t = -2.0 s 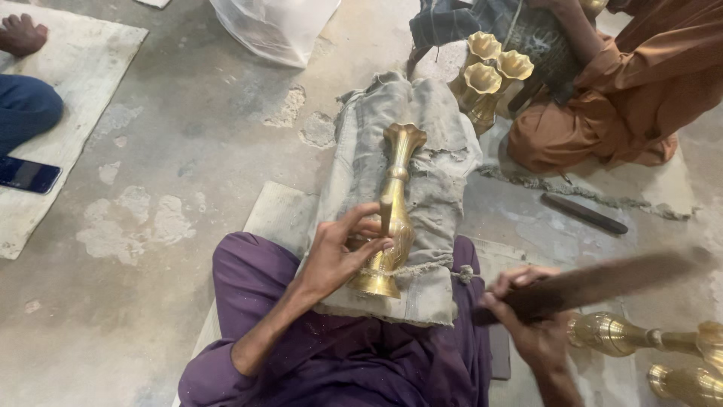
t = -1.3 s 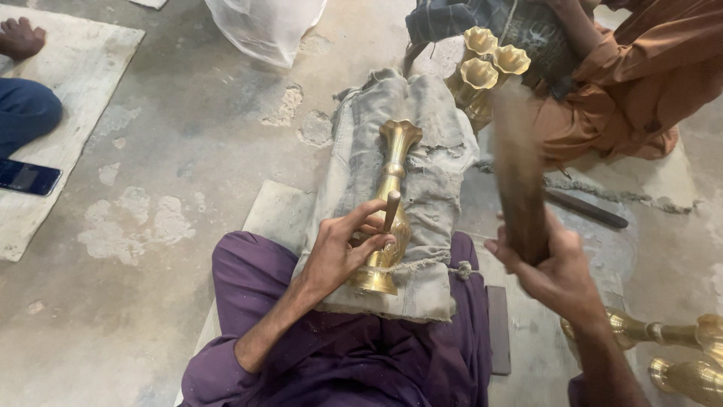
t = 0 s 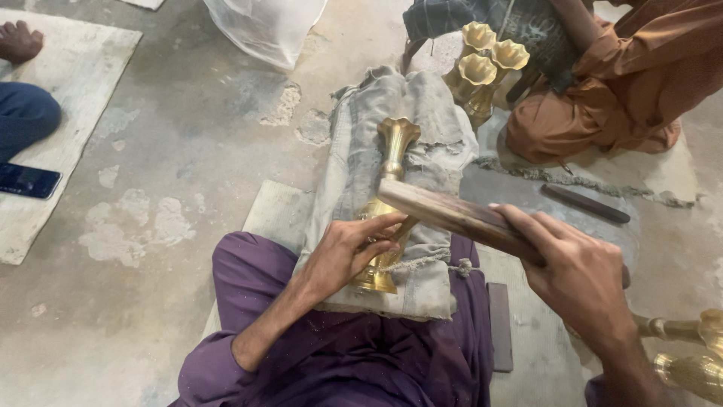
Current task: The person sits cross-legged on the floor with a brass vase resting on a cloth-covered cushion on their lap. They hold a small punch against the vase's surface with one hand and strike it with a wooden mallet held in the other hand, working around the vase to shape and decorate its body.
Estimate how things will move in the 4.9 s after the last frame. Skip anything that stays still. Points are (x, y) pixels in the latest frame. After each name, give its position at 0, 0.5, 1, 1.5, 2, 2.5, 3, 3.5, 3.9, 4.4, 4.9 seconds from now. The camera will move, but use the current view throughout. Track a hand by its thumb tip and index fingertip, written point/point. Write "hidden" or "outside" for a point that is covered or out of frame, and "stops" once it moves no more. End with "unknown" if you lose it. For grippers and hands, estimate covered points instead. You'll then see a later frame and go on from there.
long wooden mallet stick: (497, 230) (489, 236) (501, 249) (529, 276) (554, 294) (559, 299) (540, 269) (531, 246) (479, 201) (513, 222) (512, 226)
small metal punch: (403, 230) (410, 235) (418, 244) (419, 255) (419, 261) (412, 264) (383, 227) (386, 215) (390, 215) (398, 221) (402, 226)
left hand: (393, 251)/(405, 214) (396, 254)/(416, 221) (398, 264)/(421, 238) (395, 270)/(423, 245) (395, 268)/(427, 250) (389, 272)/(419, 259) (381, 244)/(389, 214) (392, 241)/(386, 200) (392, 243)/(390, 204) (391, 244)/(394, 209) (390, 249)/(397, 213)
right hand: (515, 250)/(505, 208) (517, 260)/(522, 231) (517, 276)/(532, 248) (515, 283)/(534, 262) (517, 282)/(525, 270) (514, 288)/(528, 283) (507, 294)/(521, 276) (451, 285)/(464, 271) (493, 246)/(508, 195) (524, 245)/(498, 196) (522, 246)/(507, 200)

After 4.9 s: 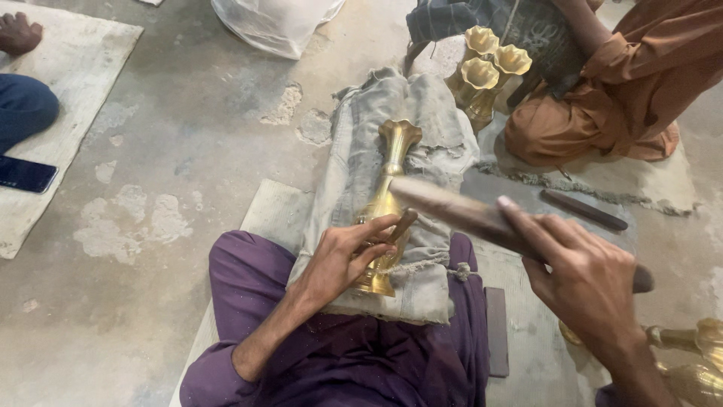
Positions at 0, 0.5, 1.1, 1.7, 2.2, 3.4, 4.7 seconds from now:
long wooden mallet stick: (511, 231) (515, 235) (507, 225) (518, 241) (526, 255) (514, 306) (485, 257)
small metal punch: (401, 228) (398, 229) (395, 231) (368, 241) (368, 244) (427, 265) (411, 245)
left hand: (388, 252)/(396, 215) (388, 252)/(394, 218) (389, 253)/(394, 220) (378, 258)/(367, 228) (376, 258)/(363, 228) (401, 272)/(433, 253) (397, 263)/(415, 229)
right hand: (520, 251)/(506, 205) (530, 261)/(511, 208) (523, 252)/(519, 197) (536, 242)/(477, 210) (539, 255)/(487, 222) (483, 312)/(495, 296) (516, 286)/(518, 253)

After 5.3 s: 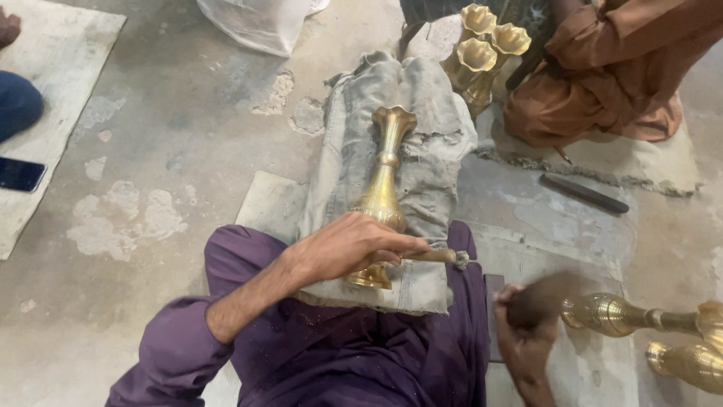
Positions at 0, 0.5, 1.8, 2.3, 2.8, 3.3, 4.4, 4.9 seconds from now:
long wooden mallet stick: (540, 301) (489, 258) (487, 259) (501, 267) (521, 302) (440, 287) (574, 267) (477, 208)
small metal punch: (425, 256) (392, 223) (412, 249) (419, 254) (415, 260) (332, 213) (355, 204) (388, 206)
left hand: (399, 268)/(429, 247) (379, 245)/(392, 209) (393, 264)/(417, 239) (391, 271)/(419, 243) (389, 272)/(418, 252) (352, 225)/(335, 198) (369, 233)/(353, 198) (384, 231)/(385, 191)
right hand: (498, 299)/(519, 292) (486, 293)/(506, 258) (519, 277)/(523, 255) (533, 288)/(538, 270) (516, 298)/(535, 282) (432, 304)/(443, 285) (464, 271)/(489, 260) (473, 270)/(487, 241)

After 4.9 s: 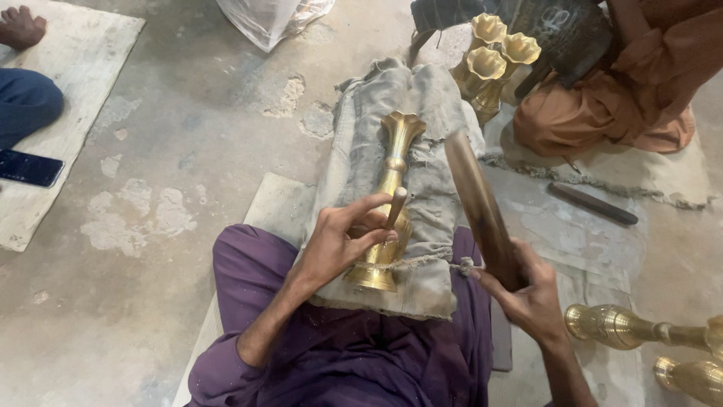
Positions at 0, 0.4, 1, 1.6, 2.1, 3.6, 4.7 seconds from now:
long wooden mallet stick: (483, 215) (475, 223) (522, 203) (507, 210) (517, 215) (497, 231) (514, 226)
small metal punch: (394, 210) (405, 216) (408, 215) (407, 215) (414, 221) hidden (397, 230)
left hand: (390, 234)/(392, 195) (395, 237)/(408, 199) (395, 237)/(410, 197) (395, 237)/(406, 197) (397, 246)/(417, 205) (381, 248)/(368, 235) (388, 250)/(392, 216)
right hand: (478, 277)/(493, 248) (480, 267)/(499, 234) (519, 247)/(534, 198) (519, 254)/(529, 197) (531, 262)/(543, 201) (517, 233)/(470, 194) (527, 258)/(515, 200)

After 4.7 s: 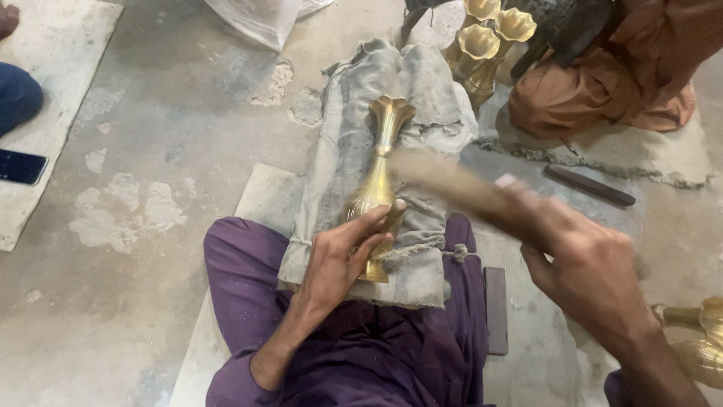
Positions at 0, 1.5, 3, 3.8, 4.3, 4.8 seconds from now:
long wooden mallet stick: (508, 211) (498, 231) (510, 197) (523, 200) (500, 195) (484, 212)
small metal punch: (391, 218) (383, 233) (404, 212) (394, 212) (382, 219) (369, 225)
left hand: (382, 239)/(385, 205) (384, 248)/(381, 223) (389, 237)/(406, 195) (385, 234)/(390, 197) (381, 237)/(377, 205) (374, 242)/(363, 217)
right hand: (522, 243)/(509, 184) (516, 236)/(509, 197) (514, 242)/(536, 193) (521, 233)/(525, 177) (515, 227)/(503, 167) (516, 228)/(489, 180)

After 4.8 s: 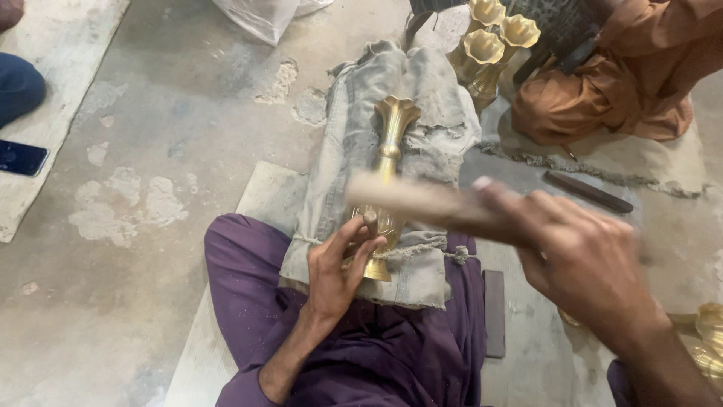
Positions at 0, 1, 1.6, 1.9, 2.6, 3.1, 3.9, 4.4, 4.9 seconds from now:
long wooden mallet stick: (486, 215) (521, 253) (562, 228) (536, 235) (491, 213) (498, 219) (498, 236) (511, 240) (502, 238)
small metal punch: (371, 225) hidden (357, 211) (393, 208) (405, 211) (405, 215) (401, 220) (397, 225) (407, 224)
left hand: (374, 243)/(364, 217) (370, 252)/(362, 238) (365, 226)/(352, 189) (384, 232)/(394, 193) (387, 237)/(406, 195) (388, 237)/(406, 200) (388, 242)/(402, 204) (387, 244)/(399, 208) (391, 245)/(408, 210)
right hand: (517, 232)/(491, 183) (520, 248)/(473, 214) (484, 269)/(500, 242) (434, 270)/(446, 259) (488, 254)/(508, 211) (519, 248)/(525, 200) (519, 258)/(520, 213) (522, 258)/(522, 218) (516, 261)/(526, 230)

